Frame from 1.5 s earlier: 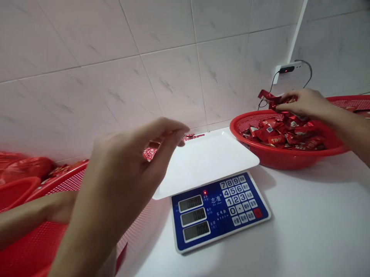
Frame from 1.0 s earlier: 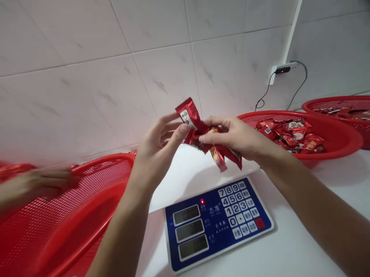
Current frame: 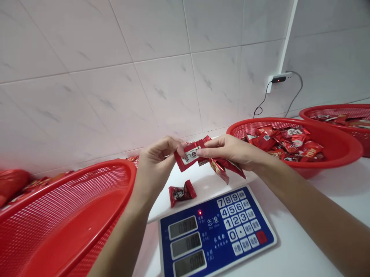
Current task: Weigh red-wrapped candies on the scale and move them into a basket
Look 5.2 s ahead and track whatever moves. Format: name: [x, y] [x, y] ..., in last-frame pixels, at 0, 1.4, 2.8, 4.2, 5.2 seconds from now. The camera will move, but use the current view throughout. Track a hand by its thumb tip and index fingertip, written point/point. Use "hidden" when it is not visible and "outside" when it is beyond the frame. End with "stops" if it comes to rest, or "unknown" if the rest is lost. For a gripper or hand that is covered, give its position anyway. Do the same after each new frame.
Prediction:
flat red candy with white label: [191, 154] [194, 146] [185, 172] stops
red candy with checkered ends: hidden [197, 132] [188, 155] [197, 148] hidden
red candy with gold picture: hidden hidden [203, 148] [212, 142] [196, 157]
red candy with gold picture: [219, 168] [220, 167] [220, 170] [222, 162] [223, 172]
left hand: [185, 150]/[183, 160] [207, 150]/[203, 153] [197, 146]/[192, 153] [186, 153]/[195, 160] [208, 155]/[203, 158]
right hand: [190, 157]/[199, 163] [191, 155]/[210, 159] [195, 153]/[188, 149] [205, 150]/[206, 151] [195, 154]/[202, 151]

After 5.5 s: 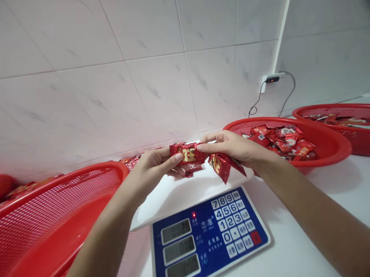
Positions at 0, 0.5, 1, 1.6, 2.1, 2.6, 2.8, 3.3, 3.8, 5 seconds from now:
red candy with gold picture: [187, 154] [169, 148] hidden hidden hidden hidden hidden hidden hidden [160, 175]
red candy with gold picture: [220, 166] [215, 157] [210, 156] [186, 159] [185, 157] [190, 155] [190, 155] [179, 153] hidden [177, 165]
long red candy packet: [236, 165] [230, 160] [225, 158] [225, 169] [225, 165] [229, 162] [229, 164] [229, 153] [214, 164] hidden
left hand: [190, 153]/[189, 161] [173, 148]/[174, 152] [186, 153]/[181, 146] [189, 159]/[191, 163] [181, 162]/[184, 159] [181, 159]/[189, 158] [190, 173]/[185, 146] [182, 154]/[180, 155] [232, 179]/[219, 172] [158, 137]/[159, 141]
right hand: [192, 148]/[197, 154] [197, 136]/[200, 144] [190, 122]/[203, 145] [181, 164]/[193, 167] [186, 151]/[189, 161] [194, 153]/[188, 152] [194, 154]/[187, 150] [203, 128]/[198, 127] [192, 128]/[190, 132] unknown

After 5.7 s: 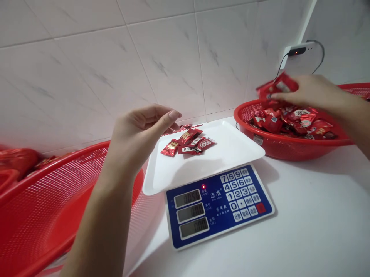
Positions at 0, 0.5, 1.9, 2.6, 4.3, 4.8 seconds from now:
dark red candy with white label: [195, 142] [195, 142] [195, 142] [195, 142] hidden [194, 127]
bunch of large red candy packets: [276, 90] [222, 121] [251, 96] [237, 105] hidden hidden
left hand: [181, 111]/[183, 119] [216, 124]/[206, 135] [174, 116]/[173, 120] [190, 123]/[186, 127] unknown
right hand: [268, 99]/[273, 97] [207, 128]/[210, 121] [236, 91]/[239, 89] [226, 101]/[229, 99] [258, 145]/[260, 146] [263, 151]/[264, 149]

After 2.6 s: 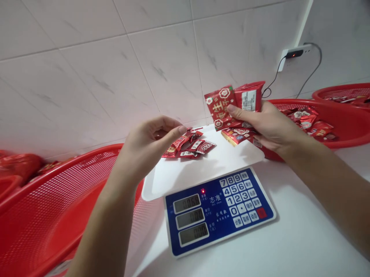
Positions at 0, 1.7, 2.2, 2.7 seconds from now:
dark red candy with white label: [196, 145] hidden [192, 131] hidden
right hand: [223, 105]/[227, 103] [258, 147]/[260, 149] [263, 153]/[265, 151] [297, 152]/[280, 148]

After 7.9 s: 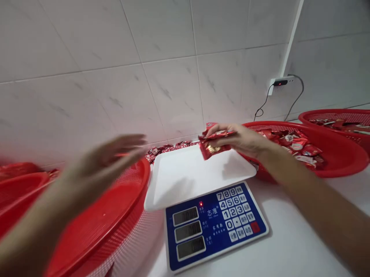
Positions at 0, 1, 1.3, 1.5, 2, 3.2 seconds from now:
small red candy with gold picture: [213, 148] [193, 166] stops
red candy with white lettering: hidden [205, 152] [200, 153] [197, 152] [185, 153] hidden
bright red candy with logo: [212, 128] [203, 132] [202, 133] [204, 131] [204, 133] [186, 146]
left hand: [169, 156]/[163, 145] [200, 149]/[194, 145] [204, 153]/[197, 147] [201, 153]/[194, 145] [189, 155]/[185, 148] [185, 147]/[182, 141]
right hand: [208, 146]/[210, 136] [197, 146]/[199, 144] [195, 148]/[199, 148] [198, 146]/[199, 145] [201, 150]/[197, 143] [208, 143]/[208, 137]

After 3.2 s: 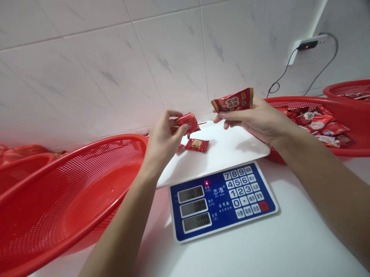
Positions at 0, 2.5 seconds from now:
dark red gold-edged candy packet: [232, 102] [212, 108]
left hand: [188, 124]/[184, 118] [219, 148]/[209, 130]
right hand: [214, 118]/[215, 111] [202, 119]/[204, 118]

